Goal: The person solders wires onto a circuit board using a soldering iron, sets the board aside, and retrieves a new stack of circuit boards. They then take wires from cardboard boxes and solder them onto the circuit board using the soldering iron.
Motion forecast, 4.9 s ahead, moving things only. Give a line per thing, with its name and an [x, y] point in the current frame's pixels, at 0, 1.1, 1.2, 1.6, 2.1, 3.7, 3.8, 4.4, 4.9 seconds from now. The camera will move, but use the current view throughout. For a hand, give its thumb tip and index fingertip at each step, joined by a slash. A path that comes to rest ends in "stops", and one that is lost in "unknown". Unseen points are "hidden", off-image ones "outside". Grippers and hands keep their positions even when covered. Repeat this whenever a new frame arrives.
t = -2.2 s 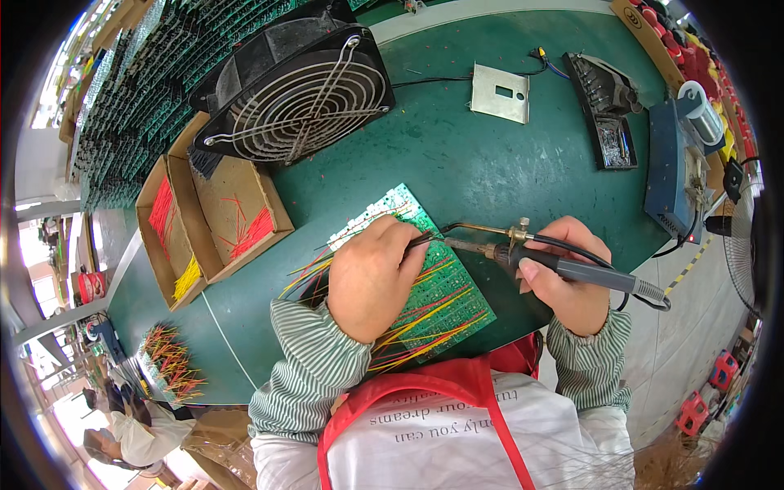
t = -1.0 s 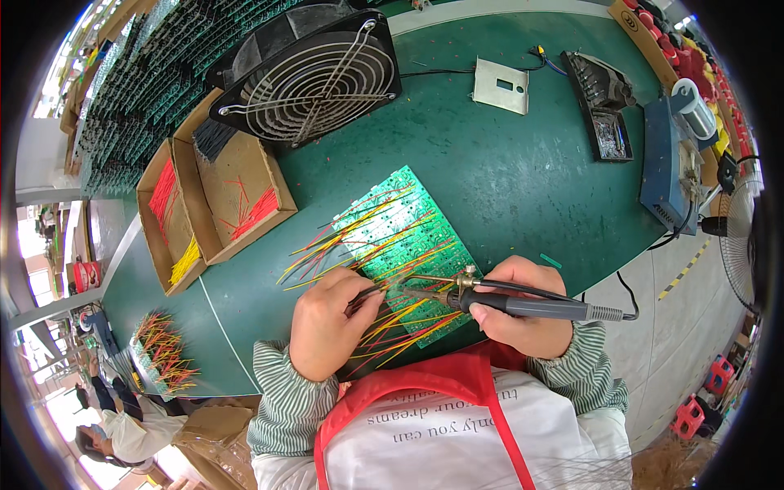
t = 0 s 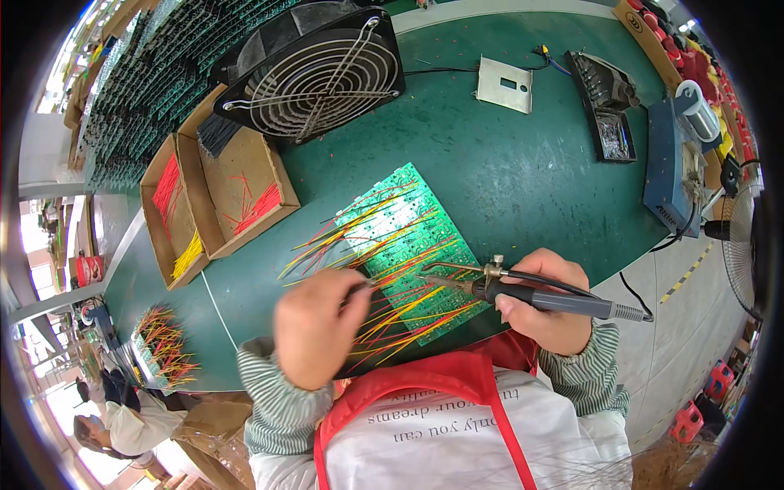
soldering iron with solder feeder: [532, 296] [542, 291] [546, 289] [550, 284] [555, 282] [566, 276] [566, 275] [577, 286] [523, 330]
bunch of black wires: [356, 289] [312, 263] [340, 263] [412, 264] [409, 267] [431, 250] [431, 250] [416, 257] [380, 321]
left hand: [366, 290]/[357, 282] [314, 270]/[307, 256] [339, 273]/[335, 257] [417, 270]/[409, 260] [415, 272]/[408, 263] [439, 254]/[430, 248] [438, 254]/[429, 247] [413, 263]/[404, 255] [394, 321]/[386, 314]
right hand: [499, 301]/[511, 285] [510, 296]/[521, 278] [516, 295]/[527, 276] [521, 289]/[529, 272] [526, 287]/[535, 270] [536, 277]/[547, 262] [535, 277]/[546, 262] [548, 289]/[558, 272] [492, 336]/[506, 319]

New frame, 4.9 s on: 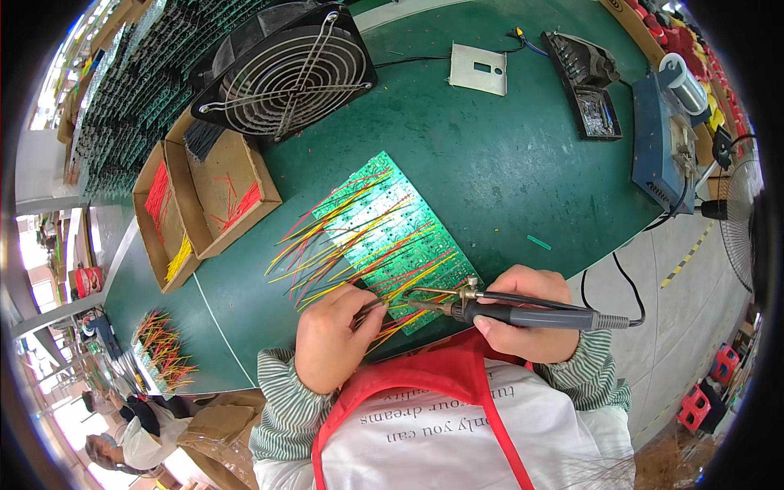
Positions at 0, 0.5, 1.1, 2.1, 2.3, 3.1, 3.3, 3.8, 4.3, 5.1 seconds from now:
soldering iron with solder feeder: [510, 315] [504, 313] [535, 307] [540, 302] [548, 301] [547, 295] [552, 295] [569, 290] [566, 285] [558, 331]
bunch of black wires: [366, 311] [370, 309] [357, 291] [388, 296] [314, 271] [411, 280] [411, 281] [408, 275] [432, 263] [370, 322]
left hand: [381, 311]/[372, 304] [385, 309]/[376, 303] [354, 298]/[351, 292] [393, 297]/[386, 289] [337, 281]/[332, 275] [421, 281]/[413, 277] [421, 282]/[413, 278] [405, 278]/[397, 271] [440, 267]/[430, 263] [380, 318]/[374, 312]
right hand: [478, 322]/[492, 304] [475, 320]/[488, 300] [502, 315]/[515, 298] [509, 309]/[520, 290] [517, 306]/[528, 288] [518, 299]/[528, 283] [522, 301]/[533, 283] [540, 295]/[550, 279] [540, 290]/[548, 273] [527, 337]/[539, 317]

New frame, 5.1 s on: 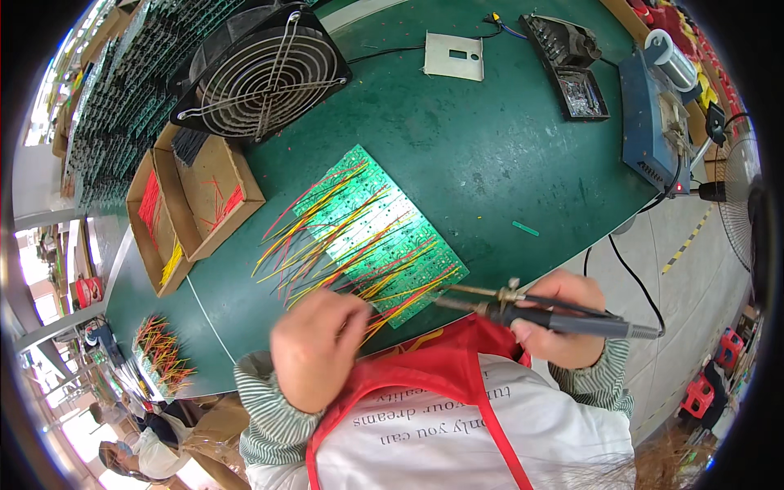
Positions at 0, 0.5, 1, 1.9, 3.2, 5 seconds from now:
soldering iron with solder feeder: [548, 320] [508, 333] [519, 330] [528, 321] [550, 312] [580, 293]
bunch of black wires: [352, 317] [375, 326] [373, 328] [392, 314] [415, 293] [439, 279]
left hand: [362, 313]/[356, 307] [386, 329]/[380, 322] [383, 326]/[377, 321] [402, 316]/[396, 311] [421, 299]/[416, 294] [439, 285]/[435, 282]
right hand: [514, 327]/[527, 305] [479, 340]/[492, 324] [489, 337]/[502, 319] [500, 328]/[514, 313] [520, 316]/[533, 300] [553, 296]/[563, 277]

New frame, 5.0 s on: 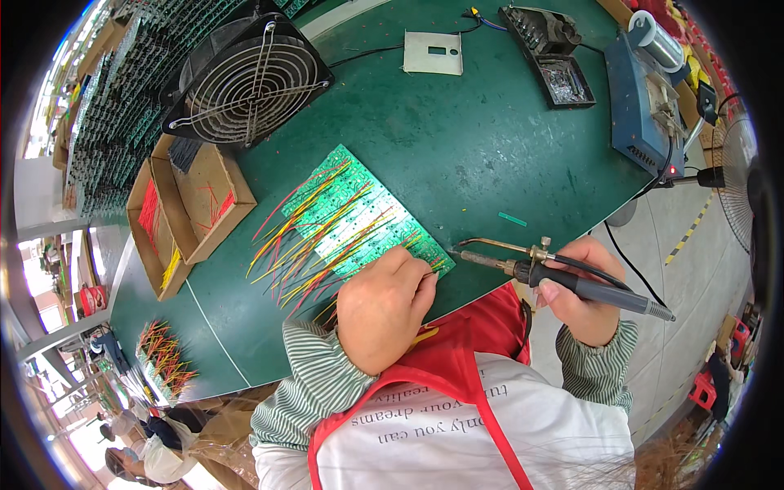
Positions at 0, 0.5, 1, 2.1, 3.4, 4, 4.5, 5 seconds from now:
soldering iron with solder feeder: [571, 283] [534, 243] [508, 222] [500, 227] [508, 229] [514, 230] [439, 244] [440, 254]
bunch of red wires: hidden hidden hidden [218, 186] hidden [215, 190] [201, 247] [219, 252]
left hand: [427, 280]/[423, 277] [198, 222]/[197, 219] [213, 174]/[212, 168] [223, 189]/[226, 190] [207, 198]/[209, 192] [210, 198]/[212, 192] [210, 246]/[215, 236] [226, 249]/[230, 241]
right hand: [542, 287]/[553, 268] [507, 246]/[518, 227] [481, 227]/[491, 206] [468, 234]/[477, 208] [478, 232]/[489, 209] [483, 233]/[495, 212] [424, 261]/[434, 226] [421, 270]/[430, 233]

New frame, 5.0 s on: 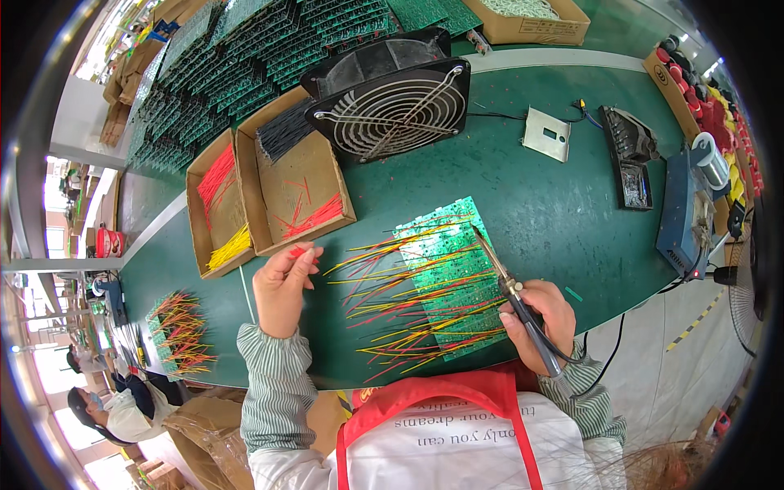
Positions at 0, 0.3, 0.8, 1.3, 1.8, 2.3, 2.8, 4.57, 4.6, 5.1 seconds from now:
soldering iron with solder feeder: [522, 311] [523, 311] [524, 312] [523, 311] [524, 309] [532, 310] [541, 311] [514, 266] stops
bunch of red wires: [298, 252] [312, 259] [301, 261] [273, 253] [291, 255] [295, 254] [310, 273] [389, 251] stops
left hand: [308, 252]/[311, 244] [312, 258]/[315, 251] [310, 259]/[303, 248] [284, 246]/[286, 243] [302, 250]/[298, 248] [303, 250]/[302, 246] [326, 272]/[332, 268] [398, 255]/[392, 250] stops

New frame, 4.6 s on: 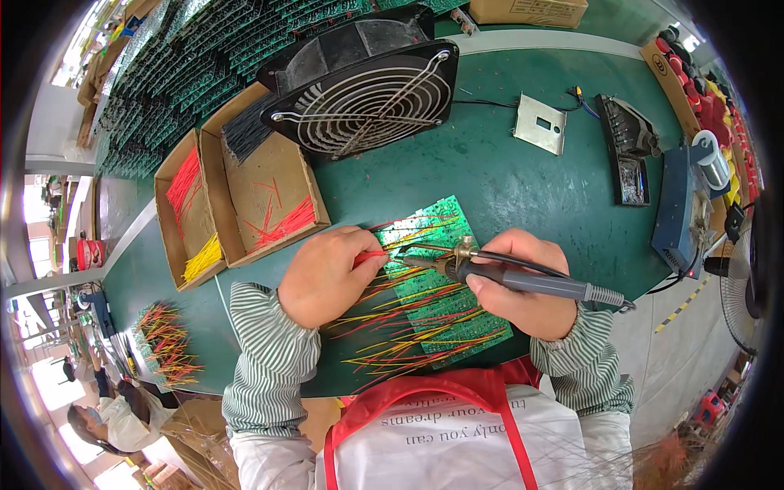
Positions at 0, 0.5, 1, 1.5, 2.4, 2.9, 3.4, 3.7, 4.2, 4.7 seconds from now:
soldering iron with solder feeder: [505, 277] [504, 277] [536, 274] [525, 271] [547, 266] [568, 264] [574, 263] [577, 262] [538, 314] [516, 311]
bunch of red wires: [369, 256] [369, 256] [386, 256] [393, 247] [414, 239] [411, 222] [438, 227] [438, 227] [389, 289] [385, 289]
left hand: [379, 261]/[372, 255] [381, 262]/[370, 259] [391, 259]/[383, 251] [403, 252]/[394, 245] [423, 243]/[415, 236] [417, 230]/[410, 224] [446, 233]/[439, 225] [446, 232]/[437, 227] [395, 290]/[390, 284] [391, 292]/[386, 286]
right hand: [474, 285]/[483, 265] [474, 284]/[483, 265] [504, 281]/[515, 263] [495, 277]/[505, 261] [516, 269]/[526, 254] [537, 265]/[548, 252] unknown

